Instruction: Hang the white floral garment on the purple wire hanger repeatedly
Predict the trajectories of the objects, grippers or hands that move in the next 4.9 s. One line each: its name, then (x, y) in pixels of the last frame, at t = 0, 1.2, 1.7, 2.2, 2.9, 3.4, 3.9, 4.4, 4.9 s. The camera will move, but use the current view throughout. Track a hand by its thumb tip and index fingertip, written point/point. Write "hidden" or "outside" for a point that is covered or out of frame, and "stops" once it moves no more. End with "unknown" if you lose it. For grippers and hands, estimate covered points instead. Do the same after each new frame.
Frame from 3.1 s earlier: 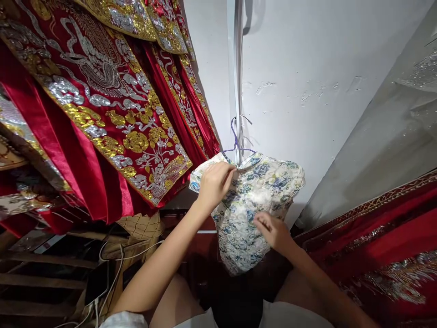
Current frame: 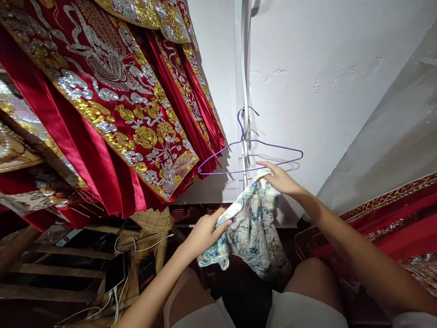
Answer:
white floral garment: (247, 225) (258, 203) (259, 199) (266, 186) (210, 264) (239, 205) (251, 199) (243, 197) (240, 201)
purple wire hanger: (247, 155) (245, 152) (243, 151) (236, 139) (213, 203) (267, 154) (252, 154) stops
left hand: (230, 221)/(227, 224) (200, 170)/(208, 161) (202, 158)/(205, 159) (215, 153)/(211, 153) (240, 185)/(239, 200) unknown
right hand: (265, 176)/(256, 164) (295, 165)/(293, 162) (311, 151)/(289, 157) (323, 131)/(308, 128) (253, 196)/(246, 180) (308, 166)/(304, 168) (298, 158)/(297, 158) (246, 207)/(242, 220) (244, 215)/(245, 225)

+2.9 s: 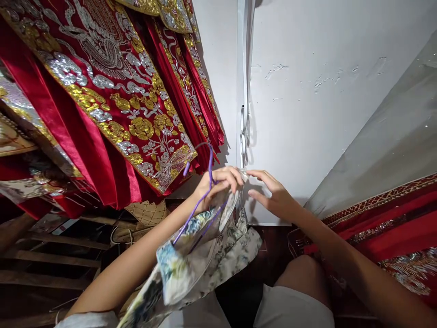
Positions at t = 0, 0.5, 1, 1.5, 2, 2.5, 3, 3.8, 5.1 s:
white floral garment: (201, 255) (234, 200) (246, 195) (239, 193) (236, 197) (250, 193) (249, 187) (243, 182) (235, 186)
purple wire hanger: (207, 196) (265, 151) (249, 151) stops
right hand: (249, 192)/(242, 176) (305, 165)/(301, 167) (295, 156)/(294, 156) (241, 203)/(237, 216) (239, 211)/(240, 221) (241, 223)/(243, 235) (255, 154)/(254, 167) (245, 187)/(252, 197) (238, 198)/(242, 209)

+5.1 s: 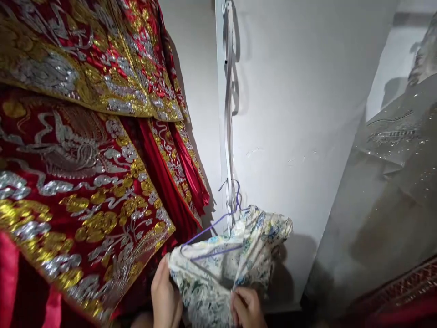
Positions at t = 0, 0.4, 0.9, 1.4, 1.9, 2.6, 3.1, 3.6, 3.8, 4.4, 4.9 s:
white floral garment: (225, 269) (241, 290) outside outside (221, 313) (234, 284) (256, 298) (244, 287) (248, 283) outside outside
purple wire hanger: (225, 228) (225, 228) (225, 228) (225, 228) (225, 228) (225, 228) (242, 225) (238, 216) (243, 204) (190, 275) (200, 282)
left hand: (174, 253)/(174, 250) (184, 287)/(183, 286) outside (260, 326)/(257, 303) (190, 297)/(183, 303) (199, 231)/(210, 224) (198, 230)/(202, 222) (184, 238)/(186, 235) (184, 225)/(185, 215) (200, 270)/(198, 272) (191, 273)/(193, 246)
right hand: (229, 290)/(236, 311) outside unknown

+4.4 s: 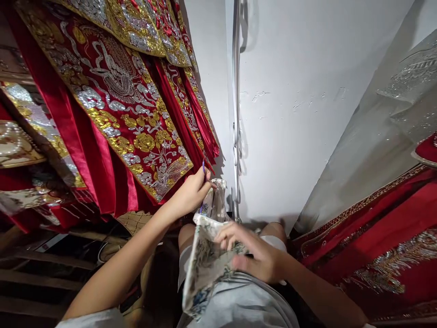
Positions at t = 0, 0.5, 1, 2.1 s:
white floral garment: (210, 255) (204, 227) (238, 196) (239, 191)
purple wire hanger: (205, 187) (212, 190) (232, 150) (236, 160)
left hand: (212, 180)/(210, 181) (206, 168)/(206, 161) (208, 149)/(211, 149) (235, 198)/(232, 201)
right hand: (229, 258)/(218, 239) (248, 179)/(252, 188) (261, 145)/(269, 155) (234, 204)/(238, 210)

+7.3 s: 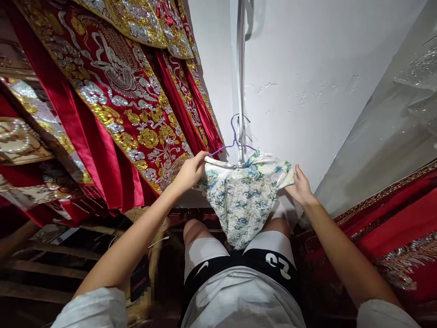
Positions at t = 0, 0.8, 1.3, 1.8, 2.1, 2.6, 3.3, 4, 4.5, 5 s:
white floral garment: (244, 196) (240, 239) (217, 228) (237, 189) (239, 195) (236, 192) (242, 190) (244, 185) (244, 187) (244, 189)
purple wire hanger: (236, 150) (226, 193) (242, 174) (244, 146) (244, 150) stops
left hand: (204, 163)/(211, 157) (236, 185)/(237, 173) (244, 179)/(247, 157) (199, 174)/(199, 169) (222, 204)/(220, 201) (223, 212)/(221, 209) (230, 218)/(223, 210) (243, 194)/(241, 196) (251, 207)/(243, 207) (247, 171)/(231, 175)
right hand: (286, 164)/(276, 169) (239, 193)/(233, 172) (272, 173)/(269, 173) (276, 150)/(274, 154) (272, 171)/(278, 160) (238, 202)/(238, 215) (242, 207)/(244, 218) (244, 204)/(247, 211) (248, 204)/(249, 209) (243, 213)/(245, 216)

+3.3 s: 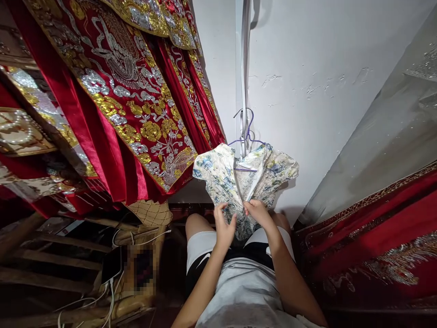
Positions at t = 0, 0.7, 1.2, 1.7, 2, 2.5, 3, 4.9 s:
white floral garment: (244, 187) (246, 181) (246, 183) (247, 185) (253, 186) (251, 194) (262, 190) (248, 216)
left hand: (232, 214)/(224, 206) (245, 190)/(242, 192) (253, 203)/(245, 203) (250, 167)/(233, 170) (250, 144)/(234, 149) (250, 161)/(237, 162) (240, 187)/(227, 178) (235, 190)/(232, 174)
right hand: (243, 204)/(246, 214) (245, 200)/(249, 207) (249, 200)/(251, 205) (245, 209)/(247, 212) (249, 208)/(248, 208) (250, 156)/(251, 161) (321, 156)/(313, 166) (249, 187)/(246, 193)

